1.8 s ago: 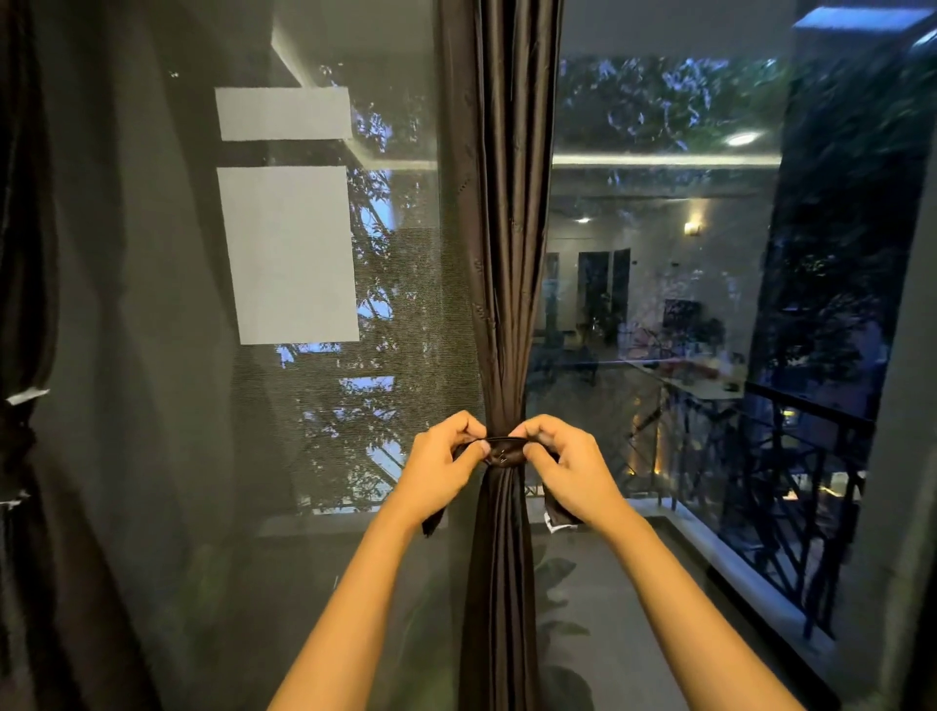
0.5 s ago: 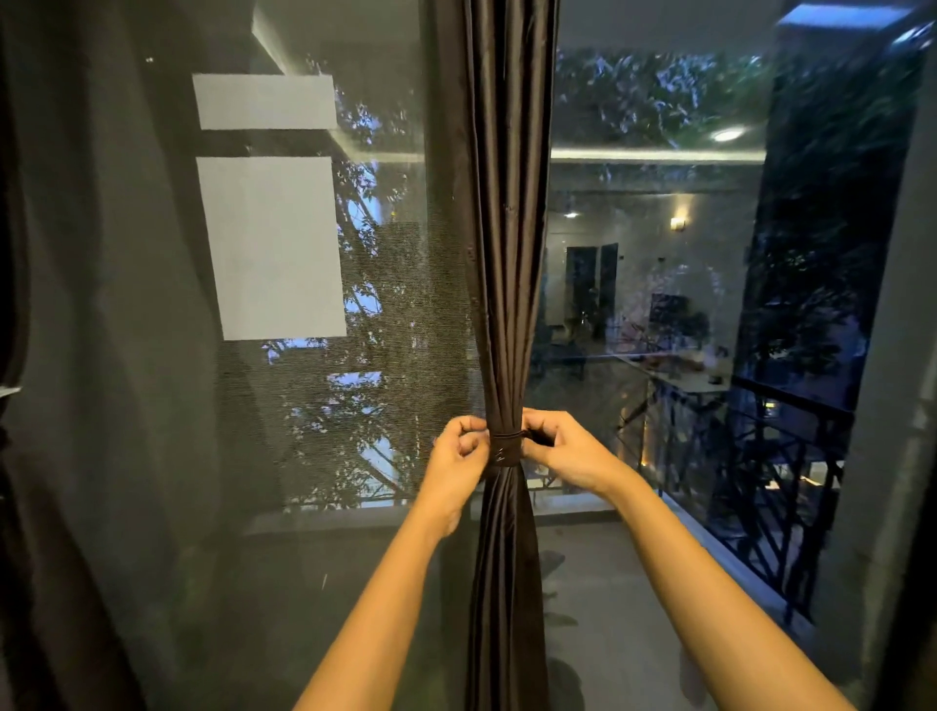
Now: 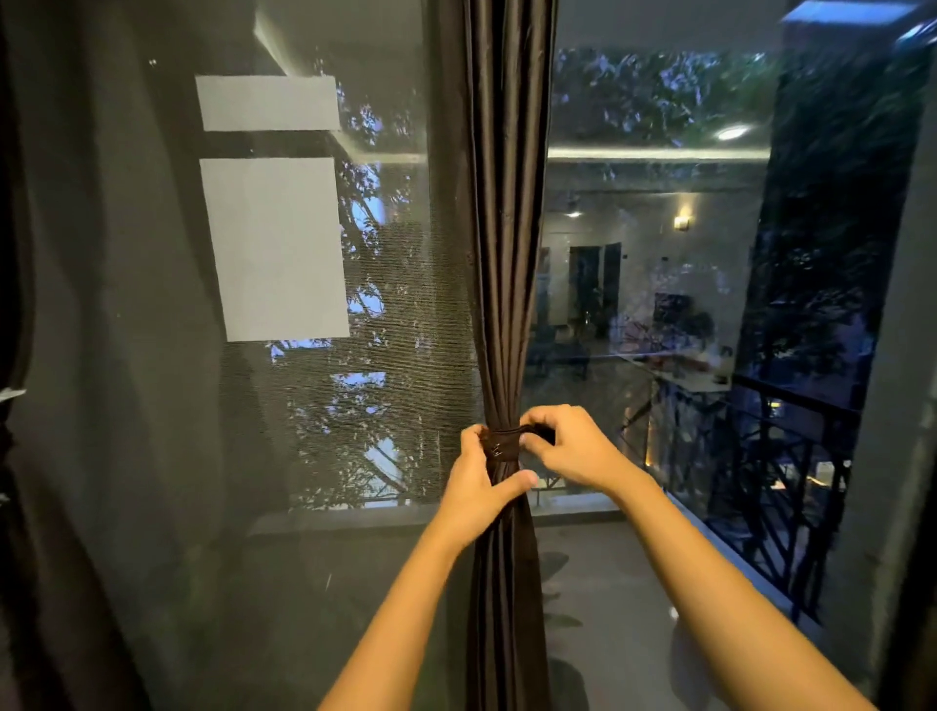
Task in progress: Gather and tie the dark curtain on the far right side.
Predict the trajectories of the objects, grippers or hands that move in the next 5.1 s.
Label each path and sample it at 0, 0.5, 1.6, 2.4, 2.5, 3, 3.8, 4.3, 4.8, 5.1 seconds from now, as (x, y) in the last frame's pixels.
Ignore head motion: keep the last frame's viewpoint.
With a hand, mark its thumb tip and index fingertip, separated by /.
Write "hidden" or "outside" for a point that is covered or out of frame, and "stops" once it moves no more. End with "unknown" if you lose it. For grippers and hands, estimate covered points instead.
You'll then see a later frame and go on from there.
dark brown curtain: (504, 344) (503, 353) (500, 362) (486, 374) (478, 371) (477, 360) (502, 362) (497, 363) stops
brown tieback with white tag: (505, 441) (511, 465) (508, 473) (489, 464) (483, 461) (472, 470) (496, 465) (495, 457) (483, 463) (489, 463)
left hand: (537, 473)/(500, 434) (514, 474)/(498, 450) (509, 492)/(518, 492) (499, 472)/(508, 481) (496, 473)/(501, 478) (490, 490)/(491, 495) (493, 492)/(497, 497) (492, 487)/(490, 484) (473, 492)/(466, 482) (479, 491)/(480, 477)
right hand: (521, 436)/(518, 441) (526, 465)/(519, 473) (528, 471)/(517, 478) (501, 480)/(517, 513) (505, 458)/(504, 499) (478, 458)/(478, 468) (519, 438)/(502, 457) (529, 448)/(524, 436) (514, 443)/(506, 439) (513, 427)/(506, 425)

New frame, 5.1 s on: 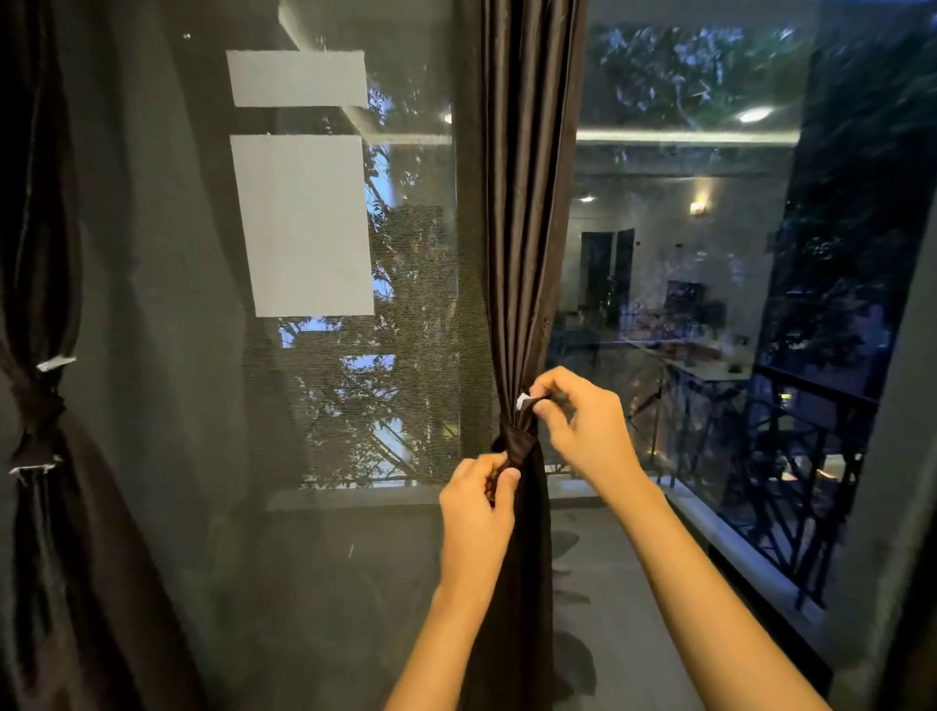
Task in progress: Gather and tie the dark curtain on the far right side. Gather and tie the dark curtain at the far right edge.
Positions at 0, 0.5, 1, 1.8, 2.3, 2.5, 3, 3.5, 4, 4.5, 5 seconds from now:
brown tieback with white tag: (517, 437) (523, 438) (529, 436) (526, 407) hidden hidden hidden hidden hidden hidden hidden
dark brown curtain: (919, 645) (919, 645) (919, 645) (919, 645) (919, 645) (919, 645) (919, 645) (919, 645) outside outside outside
left hand: (508, 463)/(509, 449) (512, 477)/(512, 456) (518, 479)/(519, 461) (774, 579)/(776, 579) outside outside outside outside outside outside outside
right hand: (542, 402)/(536, 400) (547, 391)/(536, 388) (556, 391)/(547, 383) (825, 552)/(816, 542) outside outside outside outside outside outside outside

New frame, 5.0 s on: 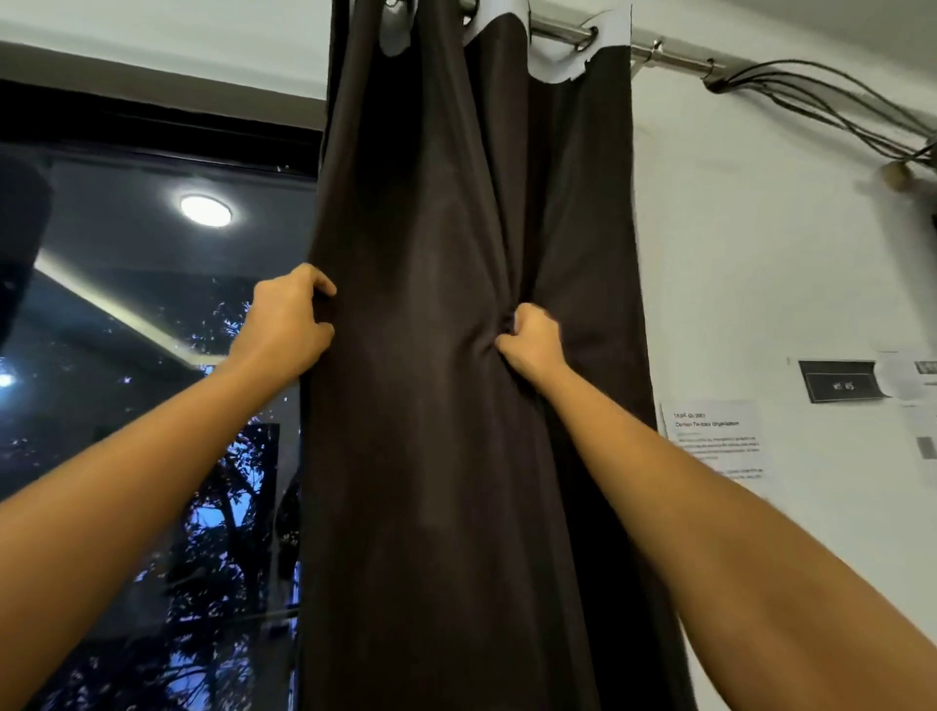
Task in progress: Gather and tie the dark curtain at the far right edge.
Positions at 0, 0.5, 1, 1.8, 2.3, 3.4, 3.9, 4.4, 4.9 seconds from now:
dark brown curtain: (476, 425) (370, 451) (425, 485) (419, 569) (423, 605) (448, 665) (439, 698) outside outside
left hand: (323, 323)/(328, 286) (301, 349)/(304, 311) (366, 500)/(379, 463) outside/(289, 660) outside outside outside outside outside
right hand: (503, 340)/(518, 333) (346, 342)/(369, 293) (409, 582)/(408, 508) outside/(391, 707) outside outside outside outside outside

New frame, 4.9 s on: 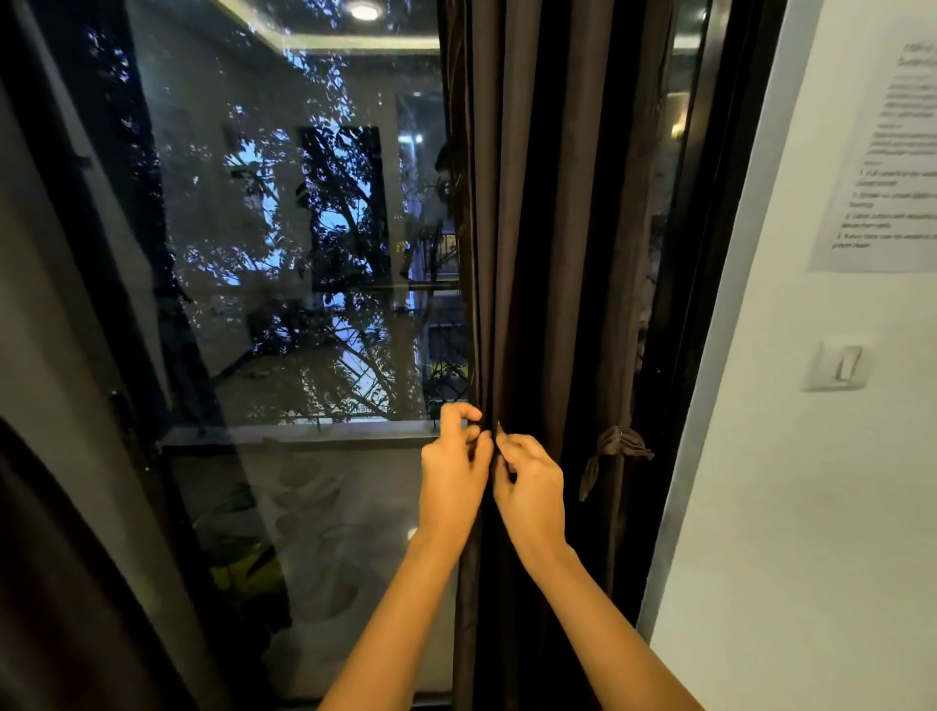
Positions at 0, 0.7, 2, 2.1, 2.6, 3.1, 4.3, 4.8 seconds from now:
dark brown curtain: (549, 337) (548, 353) (557, 352) (558, 352) (543, 343) (520, 340) stops
brown fabric tieback: (618, 446) (618, 446) (618, 446) (618, 446) (586, 508) hidden (533, 486) (523, 481)
left hand: (484, 432)/(477, 415) (481, 433)/(477, 425) (500, 437)/(494, 428) (498, 438)/(490, 428) (507, 439)/(499, 426) (510, 441)/(508, 429) (528, 450)/(531, 448) (521, 447)/(484, 427)
right hand: (497, 452)/(492, 429) (547, 453)/(547, 428) (514, 477)/(507, 455) (553, 460)/(556, 438) (588, 441)/(590, 423) (525, 454)/(525, 436) (529, 450)/(521, 434) (518, 448)/(516, 428)

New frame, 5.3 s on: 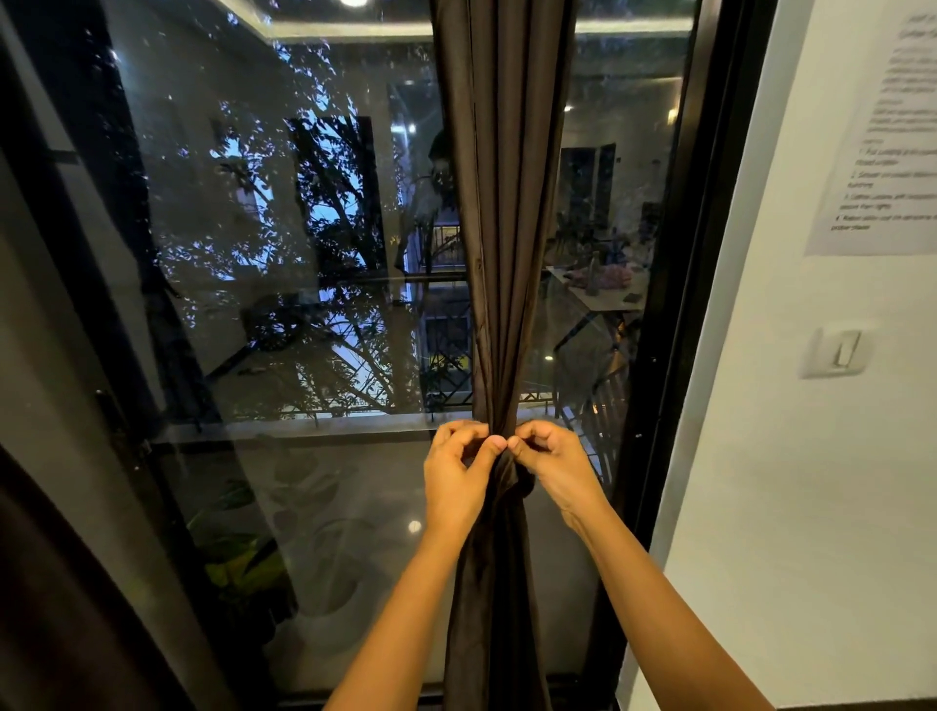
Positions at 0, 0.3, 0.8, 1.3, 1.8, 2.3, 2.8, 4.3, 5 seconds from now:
brown fabric tieback: (511, 478) (509, 479) (505, 474) (509, 472) (507, 458) (503, 450) (498, 454) (507, 456) (507, 459)
left hand: (499, 439)/(497, 434) (499, 438)/(495, 447) (497, 436)/(493, 414) (498, 436)/(495, 422) (495, 429)/(497, 425) (494, 433)/(499, 417) (482, 445)/(488, 456) (493, 456)/(509, 459) (500, 456)/(503, 479)
right hand: (507, 443)/(507, 445) (506, 440)/(507, 436) (505, 441)/(496, 423) (508, 437)/(510, 430) (518, 449)/(520, 446) (500, 455)/(490, 428) (501, 451)/(500, 430) (501, 477)/(514, 457) (507, 476)/(499, 473)

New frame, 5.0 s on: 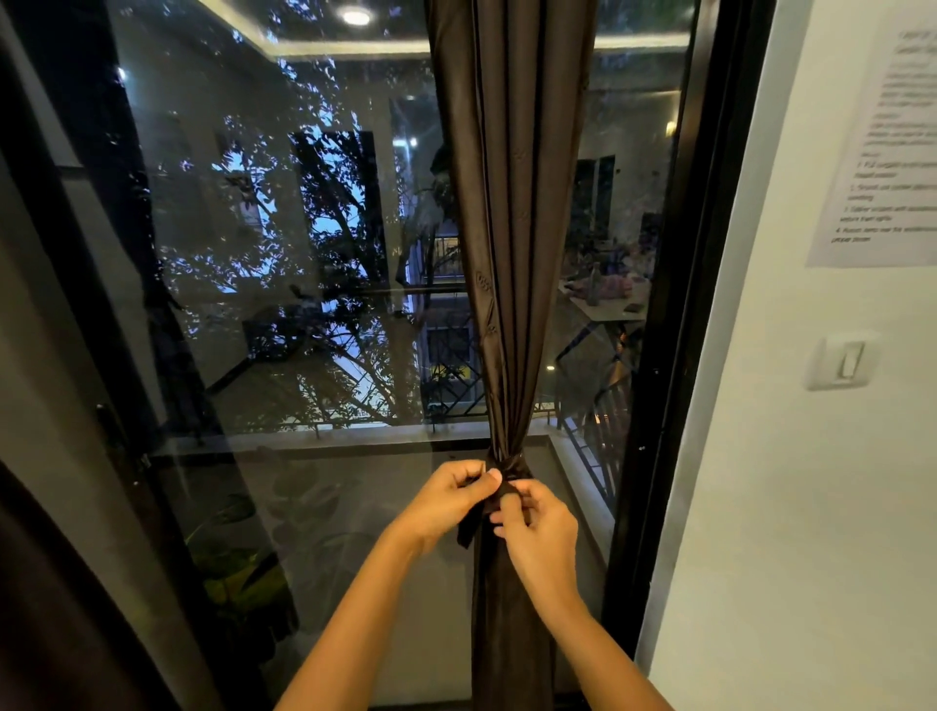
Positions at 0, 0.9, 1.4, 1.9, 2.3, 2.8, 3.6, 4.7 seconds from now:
brown fabric tieback: (507, 475) (498, 476) (499, 469) (507, 455) (503, 459) (508, 456) (494, 454) (496, 455)
left hand: (499, 472)/(503, 495) (483, 464)/(472, 462) (484, 470)/(485, 478) (487, 458)/(487, 443) (478, 444)/(484, 451) (488, 454)/(498, 442) (467, 415)/(477, 429) (477, 403)/(496, 412)
right hand: (506, 492)/(498, 489) (487, 497)/(478, 511) (494, 473)/(514, 479) (498, 466)/(512, 449) (487, 491)/(512, 464) (480, 474)/(506, 474) (489, 489)/(509, 476) (487, 509)/(497, 506)

